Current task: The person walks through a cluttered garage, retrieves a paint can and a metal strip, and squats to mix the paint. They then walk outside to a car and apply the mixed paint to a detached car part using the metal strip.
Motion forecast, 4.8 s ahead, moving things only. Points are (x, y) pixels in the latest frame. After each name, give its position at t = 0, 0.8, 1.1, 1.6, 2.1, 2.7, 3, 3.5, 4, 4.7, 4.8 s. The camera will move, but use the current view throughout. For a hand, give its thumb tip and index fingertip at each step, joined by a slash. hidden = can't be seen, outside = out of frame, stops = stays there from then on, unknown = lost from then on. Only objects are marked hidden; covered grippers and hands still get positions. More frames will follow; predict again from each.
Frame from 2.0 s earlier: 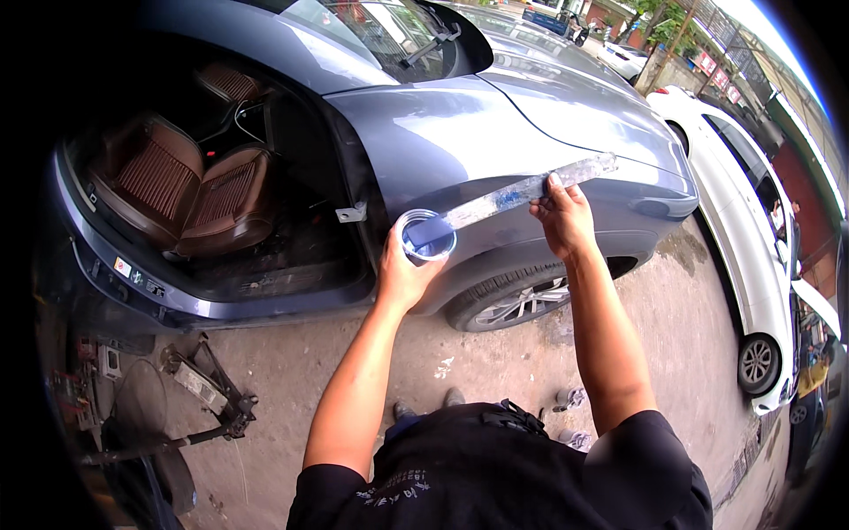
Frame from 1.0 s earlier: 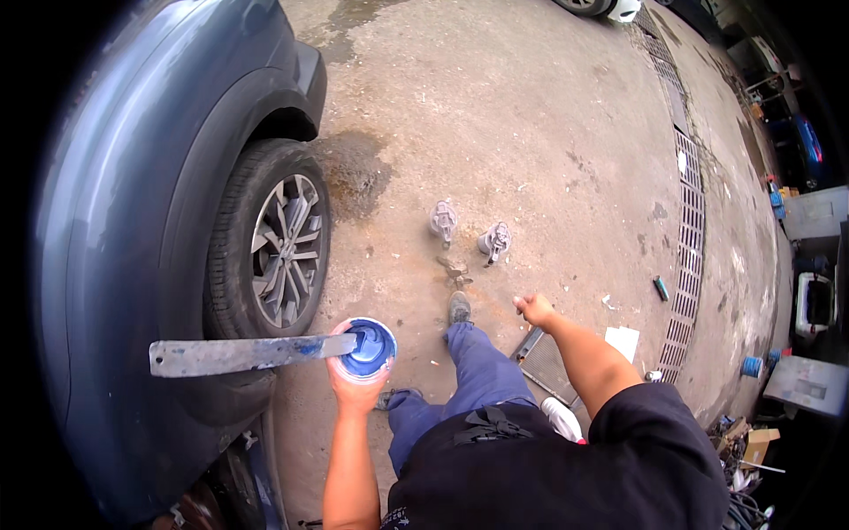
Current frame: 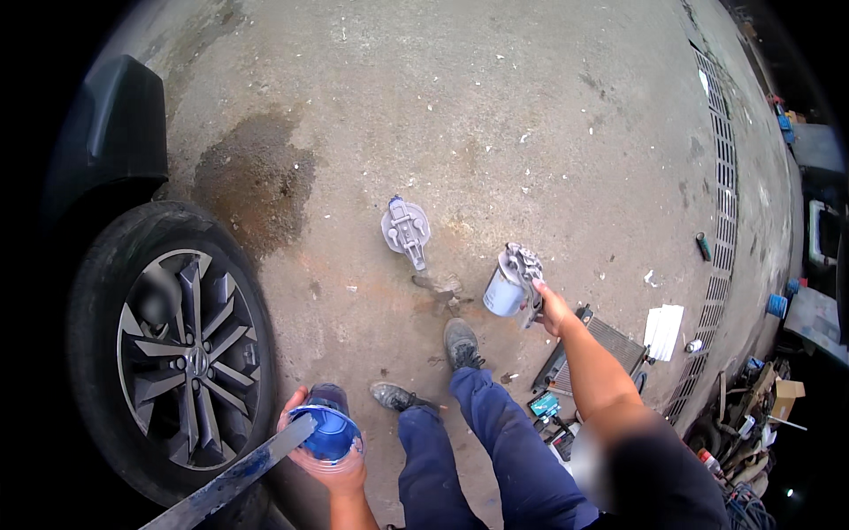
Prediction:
clear plastic cup of blue paint: (325, 425) outside outside hidden hidden hidden hidden hidden hidden hidden hidden
white paint can with gray pouring lid: (511, 282) (633, 501) (634, 497) (636, 489) outside hidden hidden hidden hidden hidden hidden
left hand: (366, 432)/(290, 405) outside unknown
right hand: (535, 280)/(525, 291) (642, 468)/(645, 464) (639, 470)/(640, 468) (648, 487)/(656, 467) outside/(723, 518) unknown

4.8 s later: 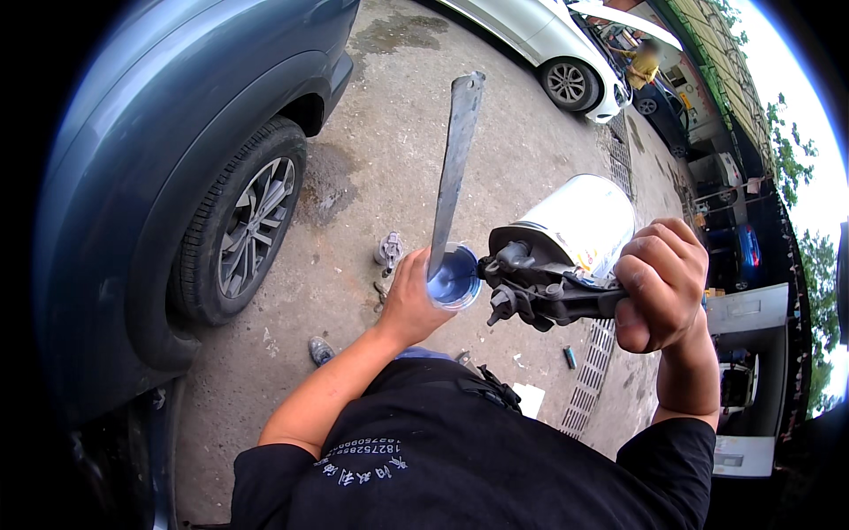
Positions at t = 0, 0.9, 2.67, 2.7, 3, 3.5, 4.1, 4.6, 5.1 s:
clear plastic cup of blue paint: (451, 277) (451, 284) (378, 273) (378, 273) (389, 274) (436, 271) (291, 363) (265, 404) (264, 405)
long flat metal strip: (452, 172) (452, 177) (349, 248) (349, 246) (334, 239) (382, 199) (321, 405) (253, 402) (317, 450)
white paint can with gray pouring lid: (557, 248) (555, 263) (430, 280) (430, 281) (420, 292) stops
left hand: (456, 296)/(436, 247) (458, 313)/(427, 252) (392, 287)/(369, 258) (392, 286)/(368, 257) (404, 283)/(378, 254) (447, 290)/(428, 248) (319, 374)/(271, 350) (291, 415)/(246, 389) (295, 417)/(247, 385)
right hand: (624, 297)/(628, 274) (622, 304)/(625, 279) (429, 296)/(426, 299) (427, 296)/(424, 300) (420, 323)/(420, 325) (470, 208)/(466, 194) (316, 420)/(313, 413) (253, 422)/(249, 405) (302, 455)/(297, 448)

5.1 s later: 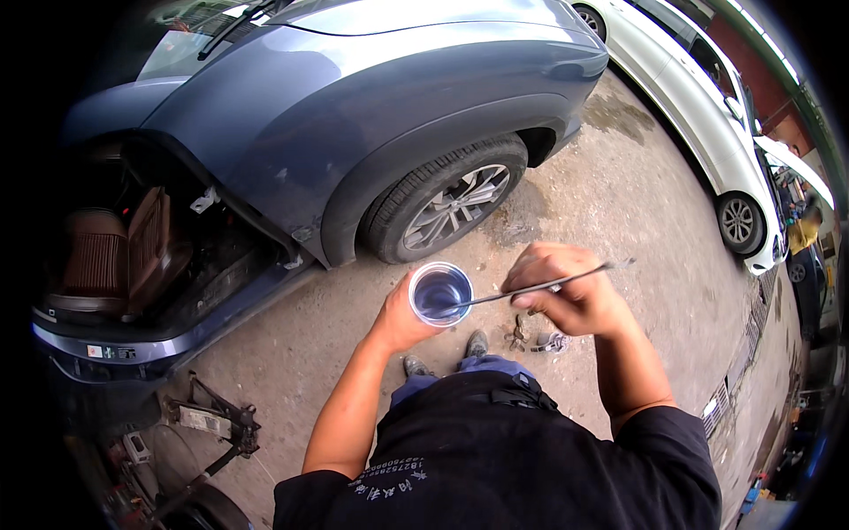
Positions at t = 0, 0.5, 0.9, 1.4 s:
clear plastic cup of blue paint: (439, 294) (466, 288) stops
long flat metal strip: (533, 289) (553, 246) (547, 281) (539, 219)
left hand: (453, 320)/(439, 270) (481, 313)/(467, 266) stops
right hand: (517, 288)/(520, 279) (518, 275)/(522, 260) (530, 280)/(533, 270) (518, 237)/(524, 229)

